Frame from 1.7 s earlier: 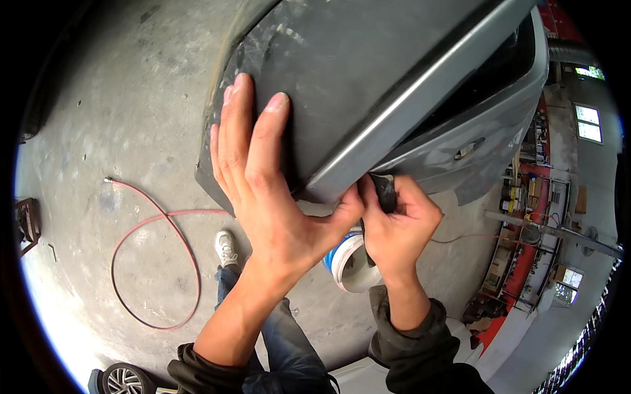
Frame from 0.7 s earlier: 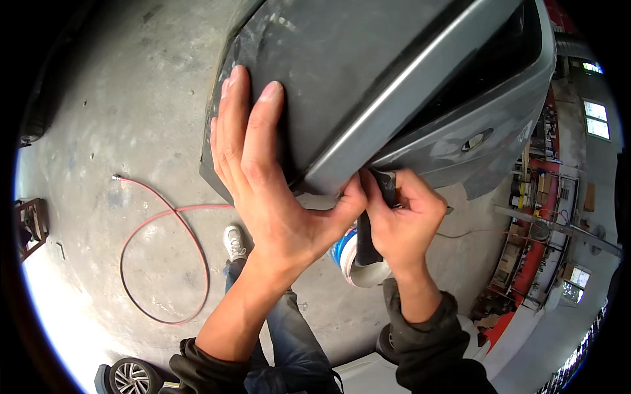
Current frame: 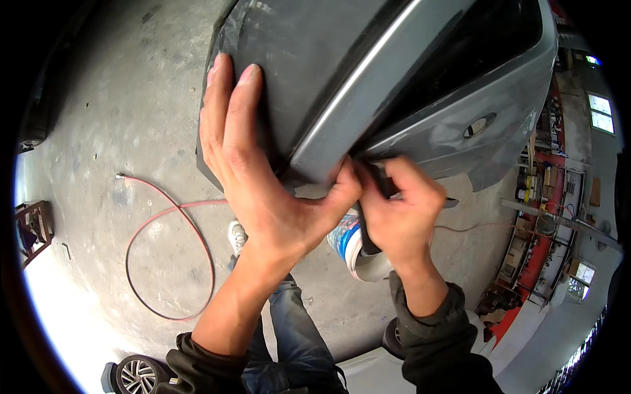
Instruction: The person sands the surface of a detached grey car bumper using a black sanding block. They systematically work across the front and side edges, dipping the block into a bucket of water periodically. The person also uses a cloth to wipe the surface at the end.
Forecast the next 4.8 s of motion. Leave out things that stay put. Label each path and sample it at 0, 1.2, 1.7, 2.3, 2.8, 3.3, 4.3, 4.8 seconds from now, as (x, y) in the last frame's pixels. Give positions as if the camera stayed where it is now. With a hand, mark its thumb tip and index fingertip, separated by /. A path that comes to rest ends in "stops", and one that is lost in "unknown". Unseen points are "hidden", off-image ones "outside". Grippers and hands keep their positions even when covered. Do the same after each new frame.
black sandpaper sheet: (375, 202) (435, 235) (427, 244) (392, 197) (387, 186) (385, 182) (371, 185) (402, 257)
left hand: (330, 152)/(238, 61) (363, 237)/(373, 193) (365, 232)/(371, 177) (356, 251)/(361, 215) (313, 274)/(326, 263) (301, 262)/(321, 255) (293, 262)/(315, 260) (350, 259)/(345, 244)
right hand: (356, 166)/(374, 174) (485, 192)/(468, 190) (463, 200)/(447, 196) (380, 150)/(391, 168) (370, 151)/(392, 174) (366, 158)/(382, 170) (356, 151)/(369, 171) (406, 227)/(398, 218)

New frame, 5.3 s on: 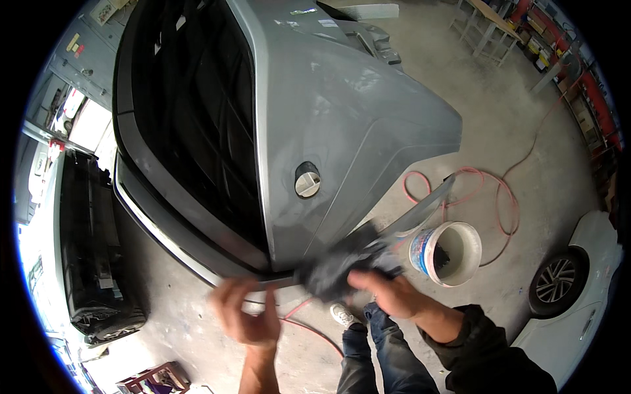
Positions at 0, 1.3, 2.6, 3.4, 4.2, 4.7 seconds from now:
black sandpaper sheet: (345, 264) (280, 181) (307, 222) (299, 206) (175, 261) (212, 295)
left hand: (271, 285)/(248, 279) (220, 239)/(152, 229) (231, 236)/(162, 219) (242, 268)/(175, 236) (246, 266)/(202, 238) (228, 258)/(178, 243)
right hand: (348, 278)/(339, 265) (291, 199)/(279, 150) (294, 242)/(307, 194) (289, 225)/(295, 168) (192, 267)/(163, 224) (222, 301)/(196, 260)

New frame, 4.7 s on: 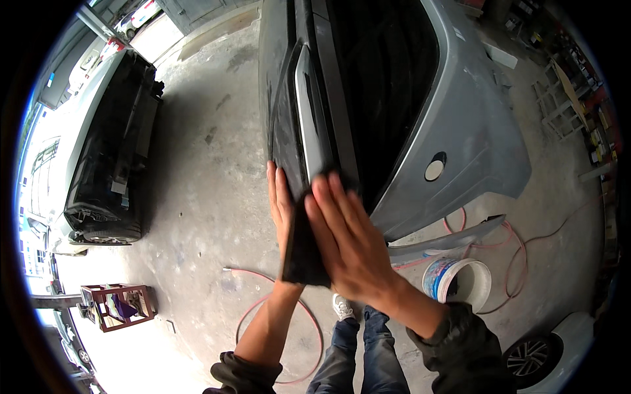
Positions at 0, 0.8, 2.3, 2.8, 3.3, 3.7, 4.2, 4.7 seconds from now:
black sandpaper sheet: (311, 236) (456, 267) hidden hidden hidden hidden hidden hidden
purple cloth: hidden hidden hidden hidden (459, 299) (480, 314) (499, 306) (482, 296)
left hand: (322, 207)/(279, 171) (339, 235)/(264, 179) (444, 309)/(439, 318) (446, 310)/(443, 312) (456, 311)/(458, 297) (464, 308)/(470, 294) (458, 302)/(453, 300) (495, 310)/(494, 307)
right hand: (315, 246)/(313, 194) (464, 280)/(456, 260) (450, 297)/(453, 293) (433, 302)/(434, 299) (461, 298)/(459, 304) (498, 317)/(495, 320) (512, 313)/(511, 313) (493, 298)/(487, 296)

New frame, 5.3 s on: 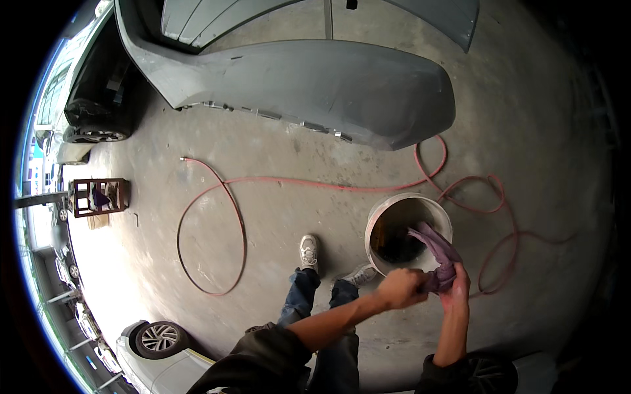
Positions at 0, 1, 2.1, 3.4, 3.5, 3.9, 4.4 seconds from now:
purple cloth: (440, 262) (497, 259) (457, 266) (462, 266) (470, 275) (462, 276) (462, 252)
left hand: (423, 296)/(420, 287) (439, 257)/(442, 248) (458, 259)/(478, 256) (468, 278)/(471, 280) (474, 284)/(479, 287) (459, 273)/(461, 287) (436, 264)/(433, 249)
right hand: (454, 262)/(447, 255) (521, 300)/(532, 280) (487, 250)/(459, 237) (504, 254)/(496, 235) (499, 250)/(489, 232) (490, 260)/(485, 233) (458, 238)/(466, 242)

